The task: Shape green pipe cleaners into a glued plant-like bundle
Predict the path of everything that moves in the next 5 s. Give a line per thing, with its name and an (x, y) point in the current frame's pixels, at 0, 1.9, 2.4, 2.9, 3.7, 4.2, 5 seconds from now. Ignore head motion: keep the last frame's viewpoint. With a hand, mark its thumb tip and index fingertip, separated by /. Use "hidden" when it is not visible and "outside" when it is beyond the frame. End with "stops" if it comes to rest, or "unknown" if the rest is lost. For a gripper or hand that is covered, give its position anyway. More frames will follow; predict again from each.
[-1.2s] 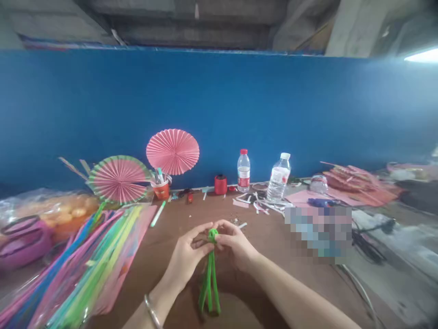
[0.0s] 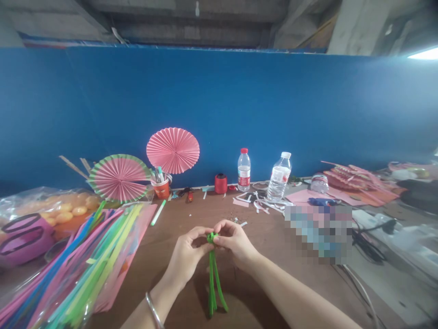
green pipe cleaner bundle: (214, 268) (203, 268) (204, 262) (204, 255) (201, 261) (202, 264) (202, 266)
blue hot glue gun: (320, 202) (320, 202) (320, 202) (320, 195) (284, 188) (260, 191) (244, 200)
left hand: (215, 244)/(216, 232) (207, 234)/(206, 229) stops
right hand: (213, 240)/(217, 233) (213, 238)/(205, 234) unknown

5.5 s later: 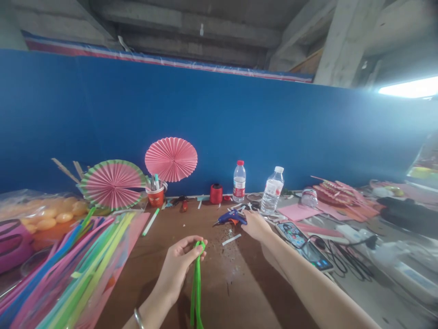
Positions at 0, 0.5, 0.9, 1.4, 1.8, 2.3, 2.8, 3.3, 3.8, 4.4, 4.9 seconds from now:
green pipe cleaner bundle: (196, 283) (197, 283) (196, 282) (198, 282) (204, 281) (205, 285) (192, 285) (194, 283) (199, 281) (194, 283) (188, 270)
blue hot glue gun: (232, 218) (242, 210) (227, 214) (221, 214) stops
left hand: (203, 246)/(203, 241) (205, 245)/(204, 241) (205, 245)/(203, 242) (204, 246)/(203, 242) (206, 252)/(205, 241) (209, 256)/(204, 242) (208, 252)/(207, 249) (210, 255)/(211, 246) (209, 252)/(207, 246) (211, 254)/(211, 240) (199, 241)/(197, 240)
right hand: (245, 225)/(241, 214) (251, 215)/(251, 211) (237, 219)/(236, 213) (231, 220)/(229, 212) (214, 248)/(212, 247) (211, 253)/(212, 251) (215, 254)/(210, 255) (217, 252)/(210, 247) (217, 248)/(214, 246) (220, 244)/(220, 246) (223, 244)/(217, 240)

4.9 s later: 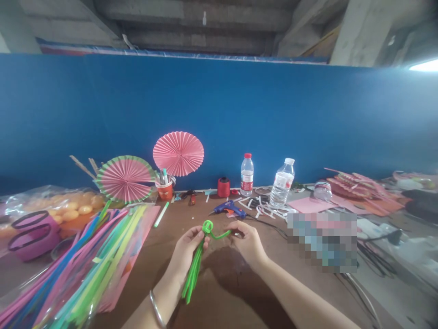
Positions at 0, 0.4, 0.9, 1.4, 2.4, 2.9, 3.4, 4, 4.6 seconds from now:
green pipe cleaner bundle: (197, 259) (204, 269) (191, 221) (203, 232) (202, 230) stops
smartphone in a light case: (321, 241) (321, 241) (321, 241) (321, 241) (314, 238) (316, 240) (307, 234) (312, 226) (319, 232)
left hand: (207, 232)/(205, 231) (222, 251)/(216, 251) (197, 201)/(196, 204) (214, 213)/(209, 215) (214, 212)/(210, 213) (215, 214)/(212, 215) (216, 214)/(212, 214) (215, 213)/(211, 214) (209, 210)/(205, 211)
right hand: (231, 236)/(225, 231) (222, 220)/(217, 220) (220, 212)/(211, 209) (219, 212)/(210, 205) (315, 240)/(329, 223) (322, 252)/(340, 234) (302, 235)/(306, 212) (308, 225)/(309, 205) (223, 206)/(212, 199)

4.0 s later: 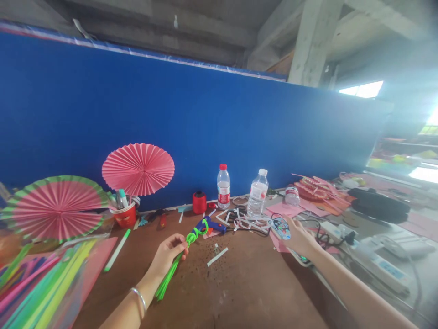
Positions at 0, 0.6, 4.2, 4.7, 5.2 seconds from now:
green pipe cleaner bundle: (176, 262) (172, 261) (188, 287) stops
smartphone in a light case: (287, 237) (296, 244) stops
right hand: (284, 237)/(284, 216) (198, 232)/(185, 226) unknown

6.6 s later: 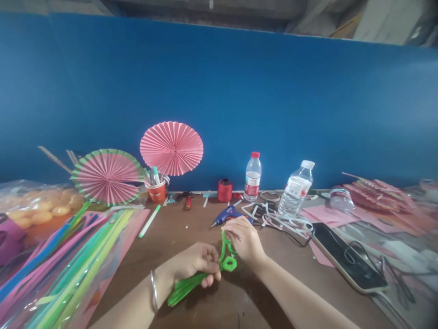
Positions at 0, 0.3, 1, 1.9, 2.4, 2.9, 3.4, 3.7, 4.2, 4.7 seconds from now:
green pipe cleaner bundle: (203, 275) (196, 245) (217, 233) (203, 256) (203, 255) (206, 262) (208, 270) (213, 266) (207, 263) (203, 258)
left hand: (220, 262)/(214, 257) (203, 227)/(196, 227) (213, 239)/(215, 235) (216, 237)/(213, 240) (216, 233)/(215, 241) (213, 234)/(209, 243) (216, 238)/(208, 254) (217, 239)/(218, 248) (217, 237)/(219, 237) (214, 237)/(212, 234)
right hand: (227, 230)/(221, 233) (228, 235)/(221, 239) (218, 237)/(215, 236) (225, 240)/(220, 243) (222, 241)/(218, 243) (219, 242)/(219, 249) (219, 246)/(215, 247) (223, 241)/(219, 244) (219, 239)/(225, 246) (221, 242)/(218, 246)

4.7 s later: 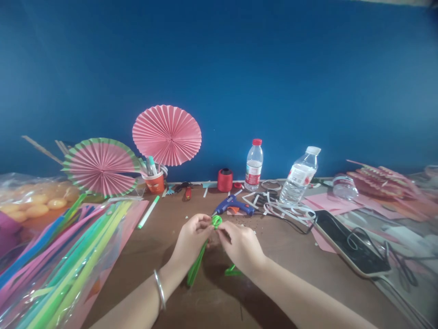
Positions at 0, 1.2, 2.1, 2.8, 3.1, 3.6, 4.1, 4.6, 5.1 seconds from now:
green pipe cleaner bundle: (203, 248) (231, 231) (208, 244) (206, 249) (205, 248) (221, 249) (224, 248) (217, 252) (218, 244)
left hand: (214, 226)/(212, 223) (212, 232)/(217, 233) (218, 224)/(214, 233) (216, 225)/(215, 225) (219, 223)/(219, 228) (215, 230)/(215, 237) (214, 225)/(213, 233) (220, 231)/(218, 217) (217, 229)/(216, 217)
right hand: (221, 231)/(219, 235) (222, 229)/(222, 232) (221, 228)/(216, 225) (218, 234)/(216, 235) (219, 234)/(218, 237) (216, 236)/(219, 242) (217, 235)/(214, 238) (222, 231)/(216, 230) (225, 222)/(223, 233)

